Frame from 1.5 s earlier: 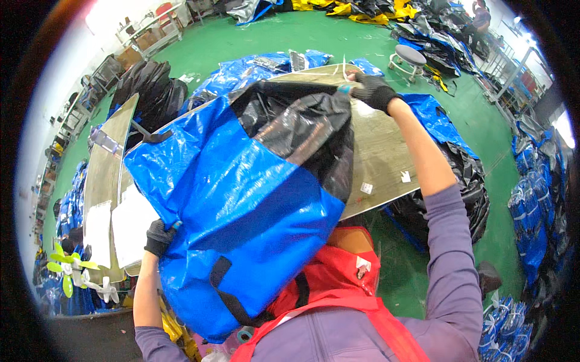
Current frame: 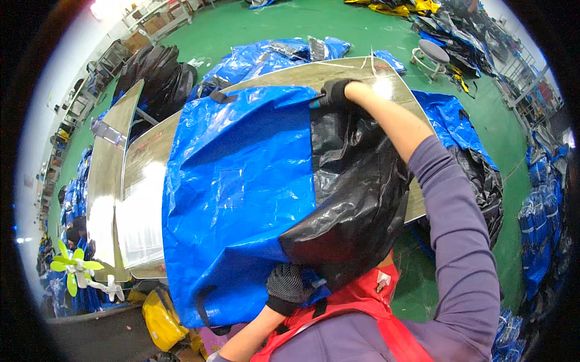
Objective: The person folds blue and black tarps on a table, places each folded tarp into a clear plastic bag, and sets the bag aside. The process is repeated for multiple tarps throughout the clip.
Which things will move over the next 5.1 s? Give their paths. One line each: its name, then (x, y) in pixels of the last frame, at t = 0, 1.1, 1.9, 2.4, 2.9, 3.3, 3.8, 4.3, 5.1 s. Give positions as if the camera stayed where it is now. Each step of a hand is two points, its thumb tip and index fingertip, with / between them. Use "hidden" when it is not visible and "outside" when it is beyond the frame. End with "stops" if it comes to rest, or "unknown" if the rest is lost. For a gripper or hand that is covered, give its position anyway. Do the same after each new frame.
blue and black tarp: (276, 195) (274, 206) (286, 206) (297, 214) (298, 201) (301, 194) (290, 218) (292, 216) (304, 191)
left hand: (306, 275)/(302, 267) (327, 213)/(337, 188) (376, 205)/(381, 190) (202, 273)/(196, 267) (371, 229)/(383, 208) (352, 220)/(366, 206) (198, 292)/(181, 288) (219, 284)/(202, 268) (196, 135)/(189, 132)
right hand: (312, 109)/(326, 99) (373, 191)/(366, 185) (365, 205)/(370, 189) (363, 172)/(374, 140) (426, 184)/(404, 187) (438, 205)/(440, 194) (356, 189)/(362, 149) (383, 199)/(375, 158) (368, 155)/(367, 134)

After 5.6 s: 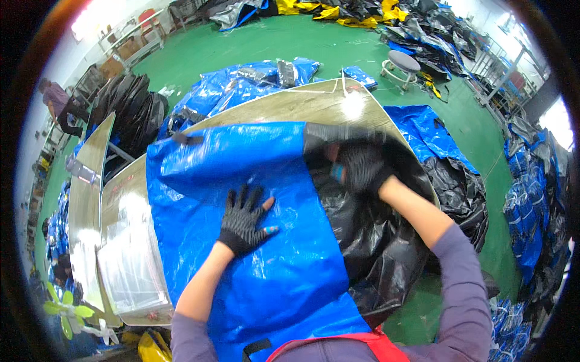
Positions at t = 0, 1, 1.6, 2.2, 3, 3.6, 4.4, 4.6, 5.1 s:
blue and black tarp: (281, 231) (288, 269) (306, 263) (316, 259) (303, 240) (301, 247) (313, 248) (310, 255) (301, 254)
left hand: (273, 229)/(269, 200) (153, 179)/(150, 165) (210, 220)/(201, 199) (332, 232)/(334, 198) (283, 273)/(297, 257) (186, 307)/(177, 300) (331, 247)/(339, 222) (331, 264)/(344, 247) (329, 232)/(328, 210)
right hand: (341, 169)/(330, 151) (336, 241)/(337, 232) (356, 208)/(353, 173) (374, 191)/(384, 159) (360, 213)/(369, 208) (361, 205)/(373, 204) (373, 276)/(371, 257) (380, 247)/(378, 234) (350, 209)/(359, 198)

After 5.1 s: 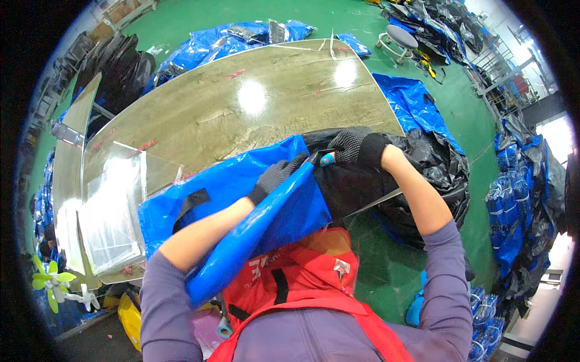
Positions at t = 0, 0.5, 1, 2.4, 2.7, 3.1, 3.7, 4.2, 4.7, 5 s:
blue and black tarp: (272, 204) (269, 199) (267, 201) (246, 202) (238, 205) (233, 208) (233, 207) (238, 208) (298, 187) (291, 192)
left hand: (301, 183)/(302, 162) (182, 252)/(185, 240) (158, 239)/(148, 229) (323, 181)/(323, 155) (259, 208)/(265, 177) (260, 210)/(257, 177) (173, 219)/(147, 207) (159, 212)/(175, 198) (315, 197)/(327, 163) (296, 200)/(302, 161)
right hand: (323, 160)/(334, 152) (323, 141)/(335, 140) (324, 143)/(341, 145) (314, 198)/(321, 166) (276, 226)/(267, 187) (278, 240)/(256, 197) (217, 217)/(220, 176) (245, 230)/(235, 212) (272, 214)/(253, 208) (273, 233)/(259, 220)

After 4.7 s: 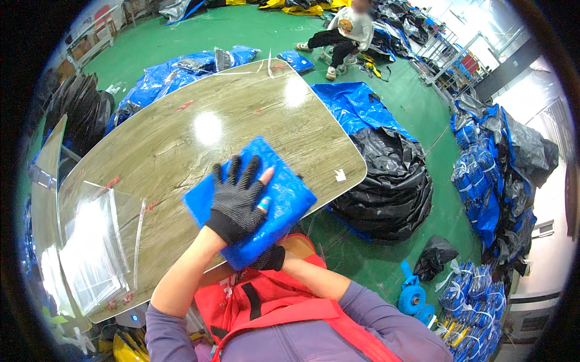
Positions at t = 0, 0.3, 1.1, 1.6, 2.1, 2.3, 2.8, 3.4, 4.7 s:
blue and black tarp: (251, 201) (245, 207) (250, 230) (246, 209) (257, 198) (257, 218) (218, 265) (237, 260) (220, 277)
clear plastic bag: (104, 244) (104, 244) (104, 244) (104, 244) (135, 226) (140, 224) (138, 224) (157, 217) (178, 208)
left hand: (264, 205)/(269, 172) (251, 213)/(249, 176) (250, 193)/(256, 169) (213, 236)/(211, 238) (182, 230)/(177, 229) (192, 228)/(185, 226) (175, 242)/(174, 239) (182, 237)/(182, 236) (177, 260)/(156, 246)
right hand: (234, 232)/(217, 230) (236, 247)/(221, 238) (280, 228)/(273, 215) (276, 204)/(273, 192) (286, 196)/(282, 186) (286, 205)/(283, 190) (245, 265)/(247, 233) (265, 261)/(268, 234) (235, 219)/(236, 219)

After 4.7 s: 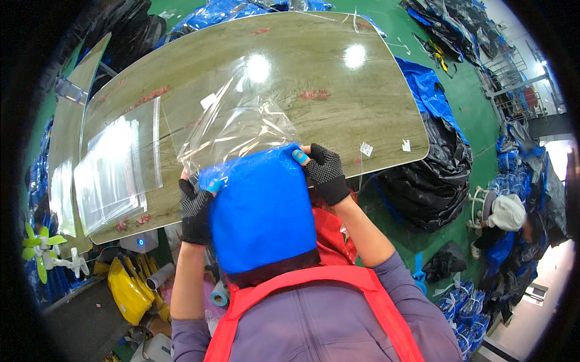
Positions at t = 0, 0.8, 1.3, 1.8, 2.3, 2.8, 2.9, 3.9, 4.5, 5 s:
blue and black tarp: (261, 214) (269, 218) (280, 223) (283, 228) (287, 221) (287, 218) (284, 225) (296, 228) (290, 228) (294, 224)
clear plastic bag: (237, 127) (243, 136) (264, 140) (287, 154) (285, 152) (281, 150) (279, 165) (295, 191) (287, 204) (287, 209)
left hand: (216, 185)/(193, 166) (230, 202)/(221, 182) (254, 245)/(246, 225) (252, 232)/(243, 209) (234, 220)/(232, 208) (246, 213)/(238, 195) (267, 230)/(247, 200) (260, 242)/(258, 222) (256, 248)/(254, 220) (236, 235)/(237, 234)
right hand: (298, 154)/(296, 155) (311, 180)/(310, 169) (316, 236)/(319, 219) (317, 223)/(312, 211) (328, 225)/(320, 217) (329, 209)/(320, 202) (318, 229)/(312, 213) (333, 216)/(316, 199) (324, 213)/(310, 200) (328, 201)/(314, 194)

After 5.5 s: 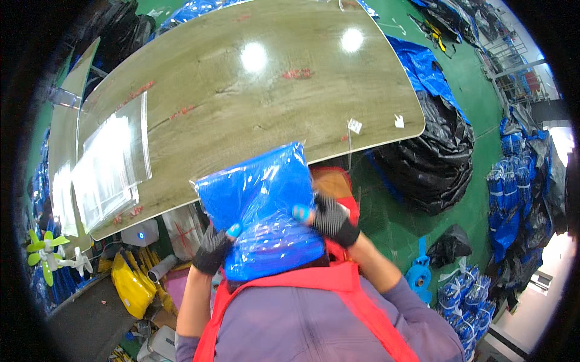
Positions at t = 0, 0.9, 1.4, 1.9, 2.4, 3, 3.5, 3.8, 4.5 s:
blue and black tarp: (265, 213) (259, 182) (262, 208) (259, 199) (252, 179) (263, 184) (250, 180) (220, 81) (261, 196)
clear plastic bag: (263, 210) (260, 195) (263, 218) (259, 209) (252, 174) (263, 180) (250, 172) (219, 64) (257, 178)
left hand: (242, 226)/(237, 209) (201, 176)/(196, 147) (243, 187)/(231, 163) (216, 176)/(212, 166) (198, 102)/(198, 86) (218, 169)/(209, 155) (146, 169)/(168, 147) (105, 112)/(113, 98) (188, 114)/(205, 109)
right hand: (297, 209)/(294, 189) (306, 154)/(296, 111) (258, 194)/(254, 155) (298, 163)/(292, 154) (269, 67)/(267, 70) (287, 164)/(293, 136) (345, 121)/(327, 119) (399, 35)/(387, 12) (231, 96)/(221, 93)

